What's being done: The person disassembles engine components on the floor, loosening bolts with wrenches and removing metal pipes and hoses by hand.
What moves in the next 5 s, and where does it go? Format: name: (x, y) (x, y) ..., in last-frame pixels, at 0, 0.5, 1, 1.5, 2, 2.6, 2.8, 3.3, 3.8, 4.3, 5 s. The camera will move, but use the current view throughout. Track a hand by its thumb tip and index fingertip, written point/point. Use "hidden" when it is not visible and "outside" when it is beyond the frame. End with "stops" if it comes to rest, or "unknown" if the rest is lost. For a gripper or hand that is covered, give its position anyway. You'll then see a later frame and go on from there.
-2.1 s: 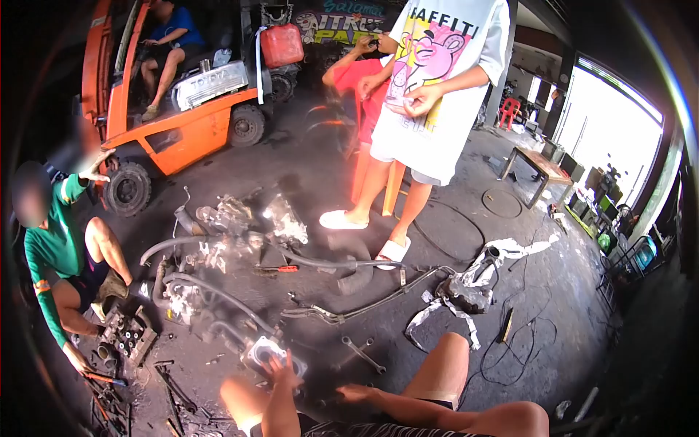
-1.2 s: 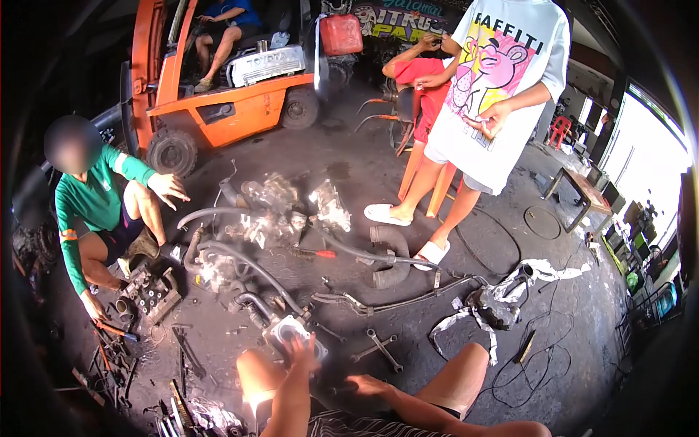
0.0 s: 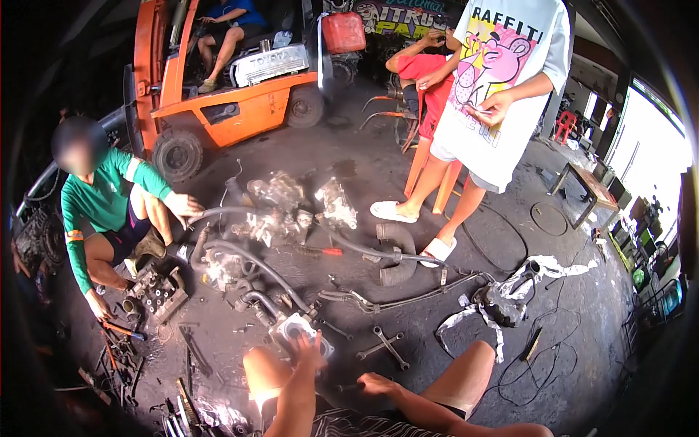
large combination wrench: (352, 388) hidden hidden hidden hidden hidden hidden (350, 385) (346, 389) (343, 388) (371, 379)
right hand: (360, 388)/(358, 382) (349, 384)/(361, 382) (354, 393)/(362, 391) (355, 387)/(359, 382) (360, 388)/(354, 376) (357, 386)/(353, 374) (356, 387)/(354, 375) (351, 386)/(352, 378) (343, 391)/(341, 380) (339, 391)/(336, 381) (345, 387)/(346, 381)

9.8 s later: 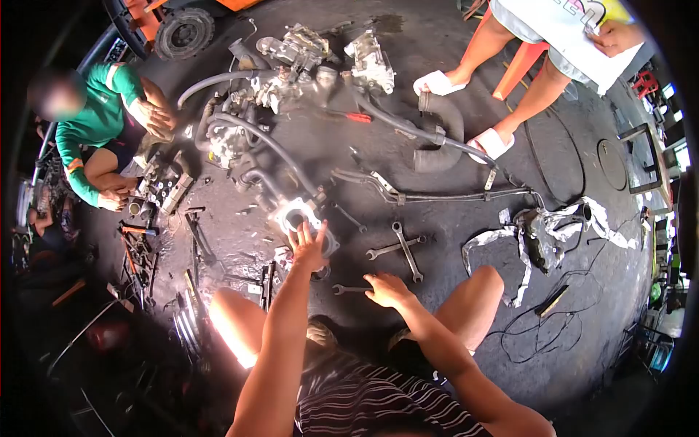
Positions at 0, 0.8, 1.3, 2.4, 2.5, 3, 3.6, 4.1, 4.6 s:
medium combination wrench: (407, 251) (407, 251) (407, 251) (407, 251) (403, 244) (378, 208) (386, 227) (373, 232) (373, 232)
left hand: (328, 261)/(324, 217) (326, 259)/(322, 220) (336, 267)/(323, 220) (299, 197)/(286, 173) (305, 200)/(292, 177) (302, 215)/(295, 191) (304, 212)/(297, 187) (303, 208)/(298, 191) (274, 188)/(272, 180)
right hand: (367, 290)/(367, 274) (358, 271)/(360, 257) (361, 241)/(366, 237) (382, 244)/(386, 229) (383, 244)/(385, 231) (364, 212)/(373, 206) (398, 241)/(401, 238) (344, 241)/(351, 230) (320, 216)/(328, 202)

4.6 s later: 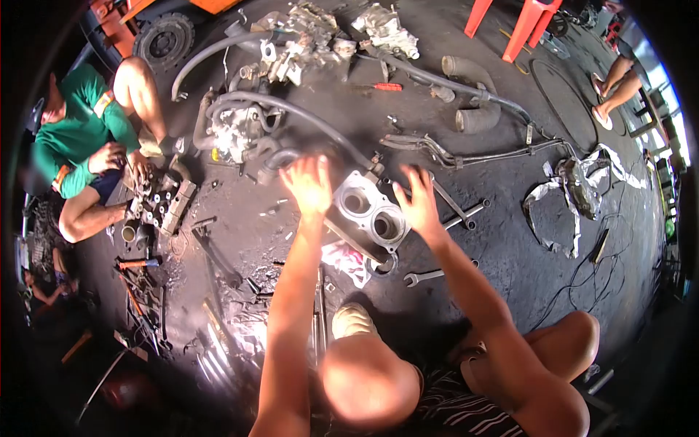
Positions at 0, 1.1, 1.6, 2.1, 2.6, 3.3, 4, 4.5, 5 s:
left hand: (325, 158)/(318, 151) (317, 167)/(298, 151) (317, 167)/(298, 152) (310, 159)/(289, 151) (224, 66)/(209, 63) unknown
right hand: (395, 183)/(402, 164) (353, 161)/(351, 143) (354, 162)/(351, 144) (359, 167)/(354, 147) (357, 167)/(356, 146) (360, 168)/(360, 149) (360, 168)/(353, 159) (358, 168)/(352, 164) (366, 173)/(364, 164)

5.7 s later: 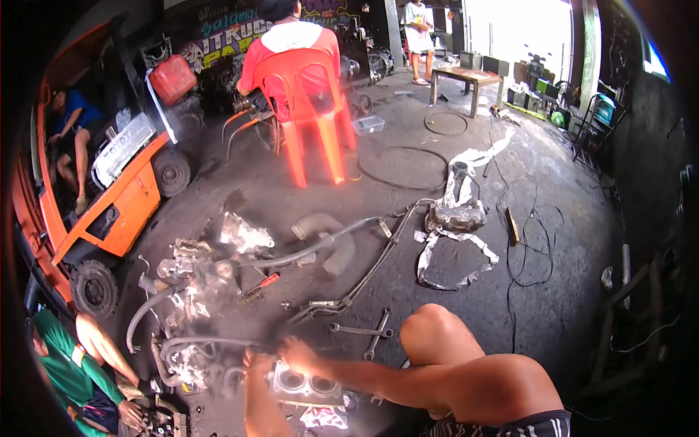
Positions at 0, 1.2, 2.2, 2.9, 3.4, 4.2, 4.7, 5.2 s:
twin-bore metal engine housing: (304, 383) (304, 383) (264, 418) (285, 424) (288, 433) stops
long curved rubber hose: (216, 340) (216, 340) (188, 387) (189, 396) (195, 402) stops
left hand: (282, 357)/(266, 348) (274, 349)/(258, 340) (227, 409)/(221, 410) (235, 416)/(226, 422) (233, 425)/(234, 423) (252, 426)/(243, 425) (242, 431)/(246, 429) (242, 423)/(252, 429)
right hand: (282, 355)/(278, 349) (282, 351)/(279, 342) (277, 434)/(260, 424) (328, 378)/(317, 366) (366, 339)/(359, 322) (326, 362)/(318, 349) (305, 428)/(293, 415) (314, 434)/(314, 425)

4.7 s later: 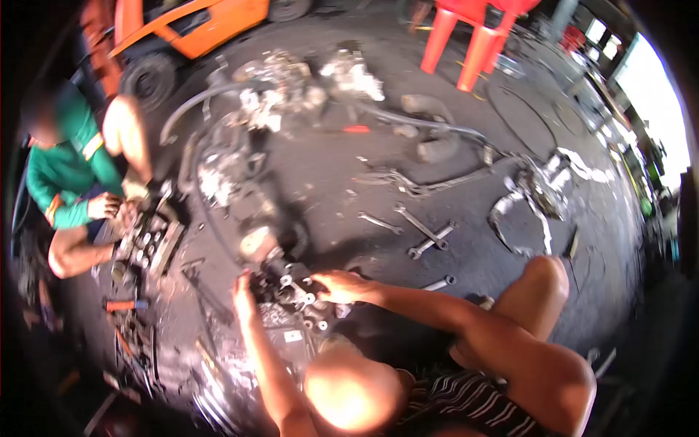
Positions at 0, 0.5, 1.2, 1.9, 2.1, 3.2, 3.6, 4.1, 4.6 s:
twin-bore metal engine housing: (291, 290) (298, 291) (295, 287) (292, 285) (290, 284) (287, 288) (297, 300) (299, 289) (310, 284)
long curved rubber hose: (205, 213) (215, 218) (218, 206) (196, 214) (189, 221) (151, 242) (288, 175) (353, 188) (384, 195)
left hand: (246, 269)/(249, 268) (254, 259)/(260, 271) (255, 248)/(266, 257) (190, 199)/(199, 210) (181, 202)/(188, 215) (151, 223)/(159, 240) (288, 199)/(262, 197) (283, 296)/(253, 271) (342, 317)/(296, 292)
right hand: (317, 295)/(311, 275) (329, 307)/(330, 296) (324, 302)/(335, 283) (305, 302)/(318, 287) (301, 300)/(312, 280) (302, 302)/(307, 280) (246, 263)/(244, 225) (304, 200)/(314, 215) (344, 192)/(352, 210)

